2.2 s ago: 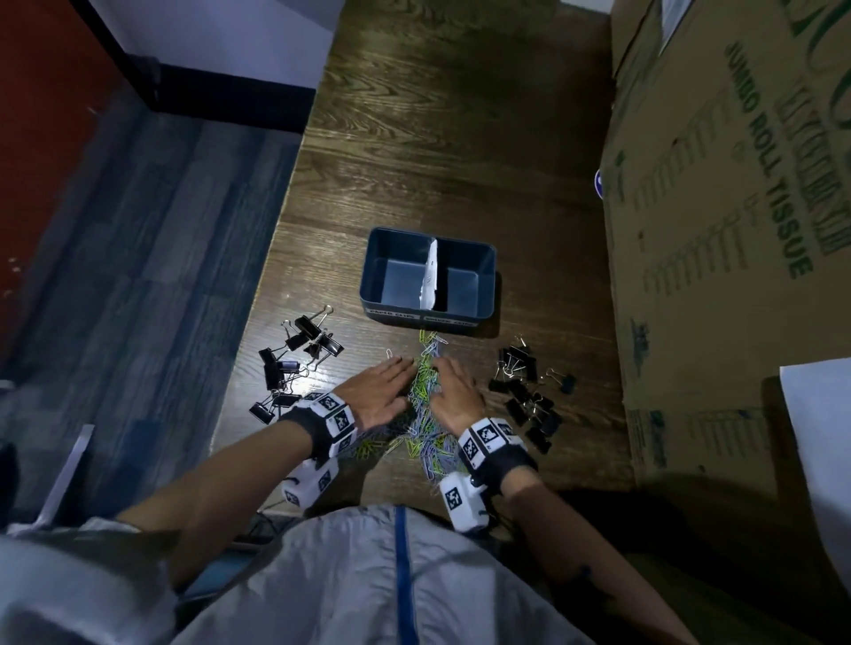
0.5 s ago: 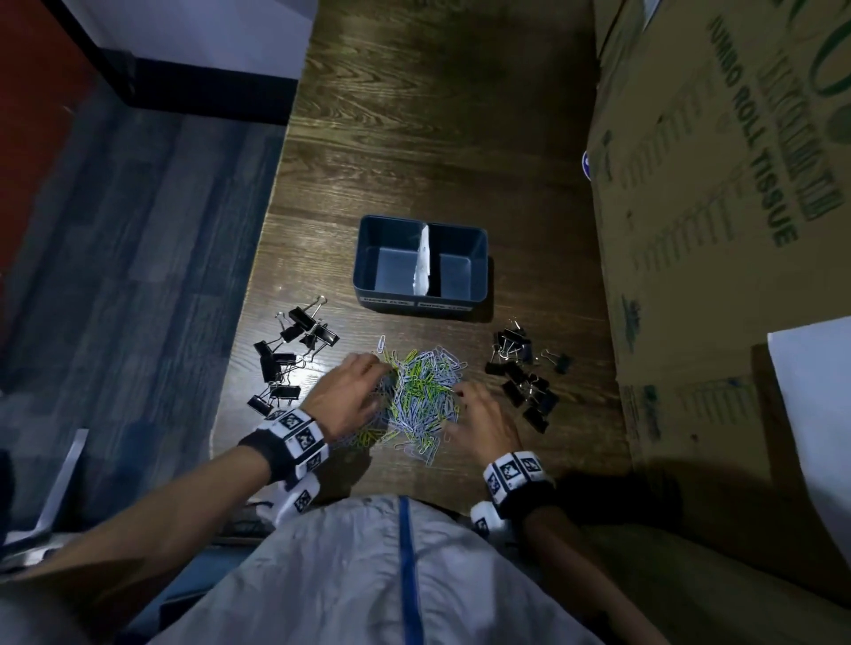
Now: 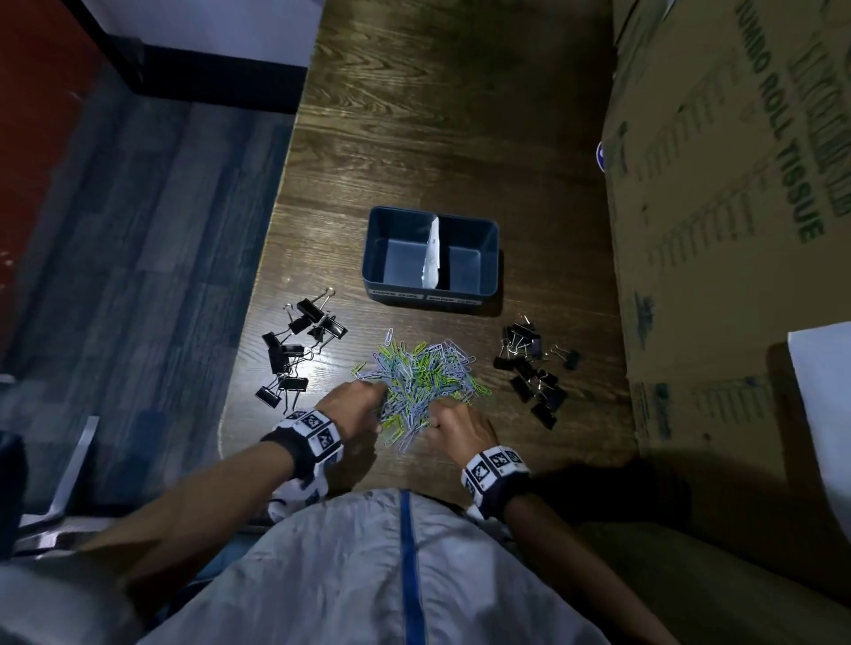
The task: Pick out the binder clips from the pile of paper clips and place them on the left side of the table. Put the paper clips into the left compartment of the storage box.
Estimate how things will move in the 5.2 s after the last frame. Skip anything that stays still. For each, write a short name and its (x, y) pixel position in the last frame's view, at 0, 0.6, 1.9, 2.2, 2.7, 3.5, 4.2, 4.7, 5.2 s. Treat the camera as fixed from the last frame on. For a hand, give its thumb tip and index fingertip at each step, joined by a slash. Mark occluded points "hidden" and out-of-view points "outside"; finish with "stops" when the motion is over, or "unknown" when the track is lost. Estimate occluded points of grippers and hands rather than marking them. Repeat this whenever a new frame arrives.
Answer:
pile of green and blue paper clips: (418, 382) (416, 386) (415, 384) (412, 386) (413, 398) stops
left hand: (377, 426)/(378, 406) (380, 454)/(383, 356) (389, 409)/(383, 360) (405, 387)/(399, 331) (392, 367)/(398, 364) (399, 235)/(404, 230) (394, 343)/(396, 319) (423, 394)/(427, 351) (395, 376)/(405, 367)
right hand: (422, 432)/(435, 425) (442, 433)/(458, 347) (442, 397)/(459, 361) (429, 398)/(431, 340) (444, 381)/(438, 367) (454, 336)/(449, 338) (416, 241)/(413, 242) (437, 415)/(445, 360) (455, 386)/(440, 374)

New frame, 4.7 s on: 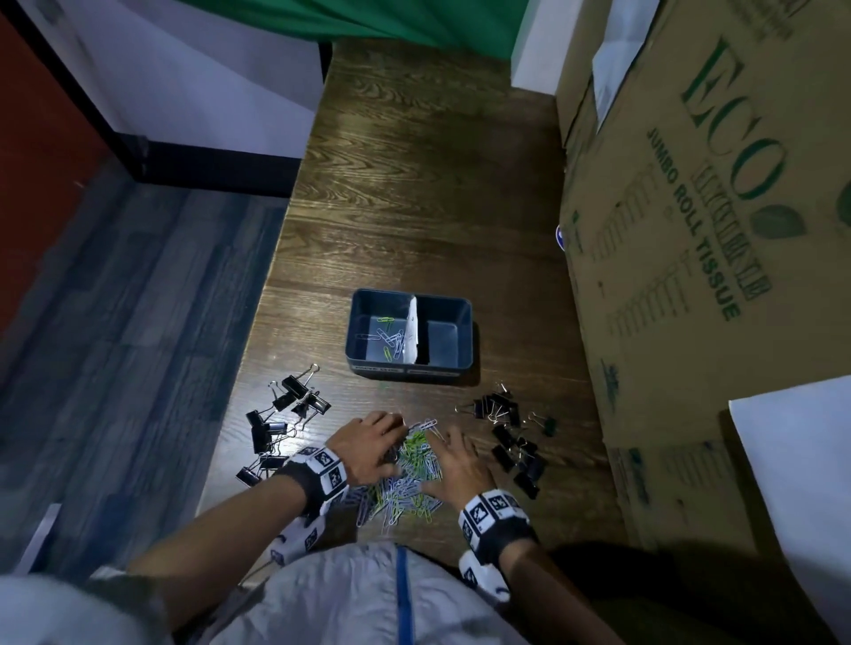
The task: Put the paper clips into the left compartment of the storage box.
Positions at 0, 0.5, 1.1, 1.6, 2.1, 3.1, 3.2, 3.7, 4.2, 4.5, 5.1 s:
left hand: (405, 468)/(409, 423) (378, 451)/(387, 440) (385, 375)/(386, 364) (374, 363)/(380, 355) (391, 431)/(392, 389) (365, 463)/(380, 441) (365, 458)/(379, 448) (366, 405)/(369, 406) (378, 322)/(388, 314) (370, 408)/(373, 397) (404, 481)/(413, 428)
right hand: (421, 490)/(426, 431) (437, 459)/(422, 447) (442, 435)/(436, 431) (431, 340)/(425, 335) (412, 380)/(404, 378) (416, 460)/(412, 441) (419, 455)/(415, 438) (433, 433)/(430, 423) (430, 364)/(425, 356) (397, 313)/(391, 306) (438, 454)/(430, 418)

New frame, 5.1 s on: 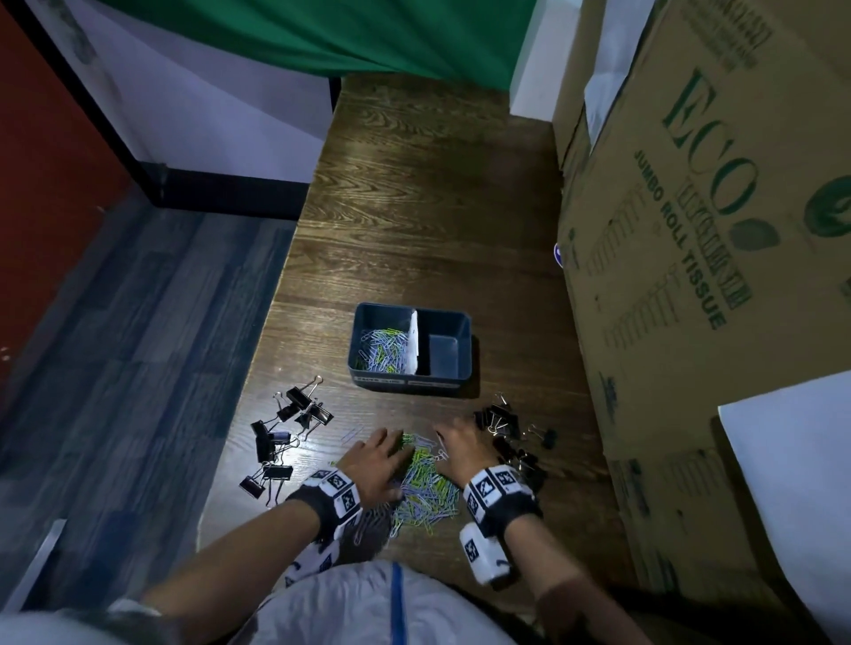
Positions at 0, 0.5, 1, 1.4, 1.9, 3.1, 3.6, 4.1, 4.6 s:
pile of green and blue paper clips: (416, 485) (401, 492) (395, 490) (395, 490) (395, 490) (394, 488) (396, 485) stops
left hand: (404, 491)/(414, 439) (384, 476)/(393, 458) (382, 420)/(387, 421) (388, 350)/(392, 334) (375, 457)/(361, 422) (360, 511)/(381, 449) (368, 462)/(374, 456) (394, 347)/(399, 329) (353, 449)/(364, 445)
right hand: (438, 465)/(431, 429) (424, 489)/(420, 459) (441, 470)/(428, 476) (429, 424)/(423, 427) (403, 316)/(391, 317) (435, 503)/(415, 447) (448, 468)/(438, 458) (439, 429)/(437, 429) (399, 313)/(397, 307)

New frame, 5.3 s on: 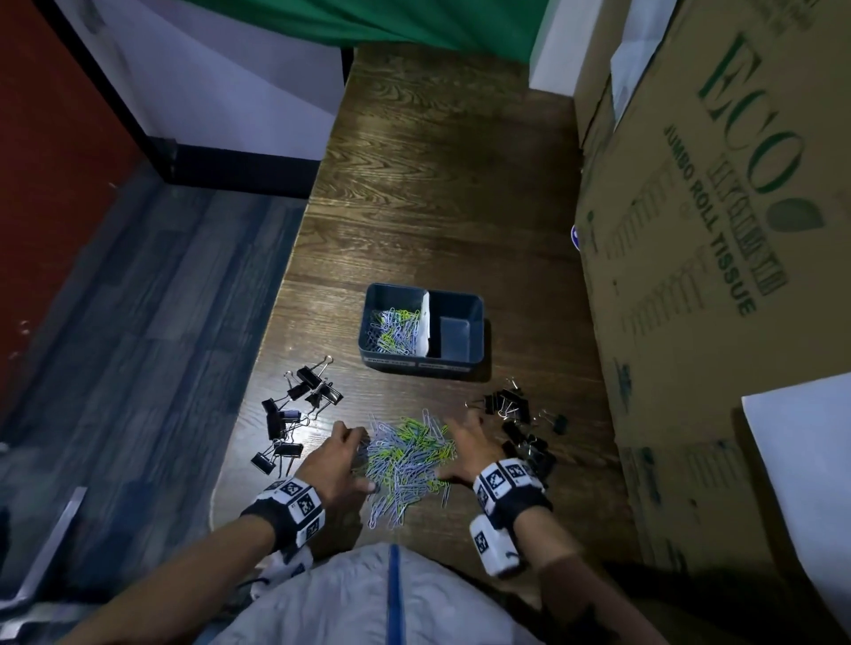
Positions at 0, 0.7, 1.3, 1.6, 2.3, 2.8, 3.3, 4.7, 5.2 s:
left hand: (378, 486)/(366, 434) (374, 453)/(383, 442) (389, 358)/(393, 348) (392, 315)/(398, 294) (399, 459)/(386, 409) (375, 467)/(390, 442) (372, 437)/(378, 432) (397, 467)/(377, 425) (374, 473)/(382, 450)
right hand: (437, 478)/(438, 417) (446, 458)/(430, 452) (452, 437)/(442, 435) (439, 403)/(435, 400) (416, 373)/(407, 363) (426, 477)/(417, 435) (435, 452)/(427, 459) (422, 451)/(415, 416) (426, 474)/(408, 442)

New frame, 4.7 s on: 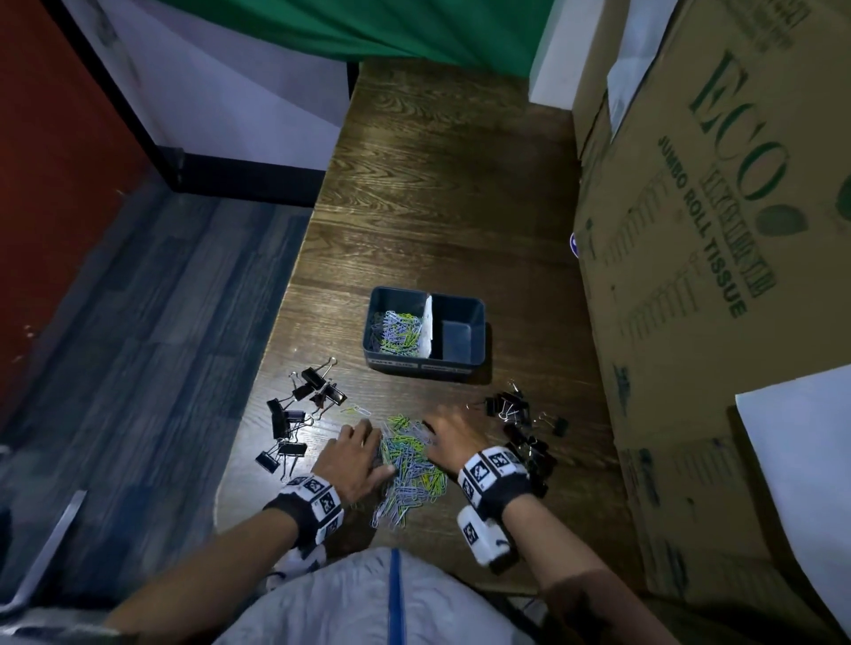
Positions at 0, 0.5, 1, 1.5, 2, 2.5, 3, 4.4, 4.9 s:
left hand: (400, 465)/(380, 425) (377, 472)/(385, 450) (364, 444)/(378, 441) (399, 318)/(400, 314) (375, 436)/(362, 402) (399, 491)/(397, 441) (367, 513)/(378, 439) (381, 360)/(391, 347) (372, 455)/(371, 428)
right hand: (424, 451)/(418, 417) (428, 474)/(410, 443) (434, 455)/(430, 446) (433, 418)/(433, 411) (406, 324)/(410, 306) (443, 483)/(448, 432) (410, 507)/(419, 438) (432, 371)/(429, 366) (410, 326)/(408, 307)

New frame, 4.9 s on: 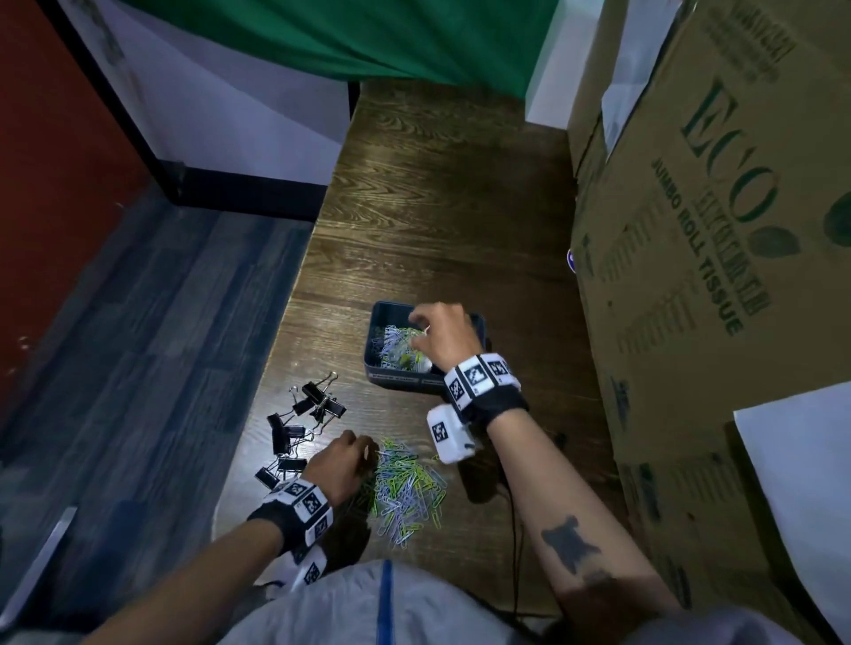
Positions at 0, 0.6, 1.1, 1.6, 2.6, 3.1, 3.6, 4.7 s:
left hand: (373, 471)/(372, 443) (382, 498)/(403, 462) (370, 461)/(381, 464) (408, 338)/(412, 329) (362, 499)/(370, 470) (381, 500)/(395, 459) (375, 471)/(385, 463) (364, 418)/(374, 409)
right hand: (412, 342)/(410, 322) (430, 509)/(414, 463) (453, 473)/(437, 475) (440, 453)/(436, 463) (454, 510)/(434, 461) (429, 509)/(417, 462) (449, 472)/(445, 463) (416, 343)/(420, 327)

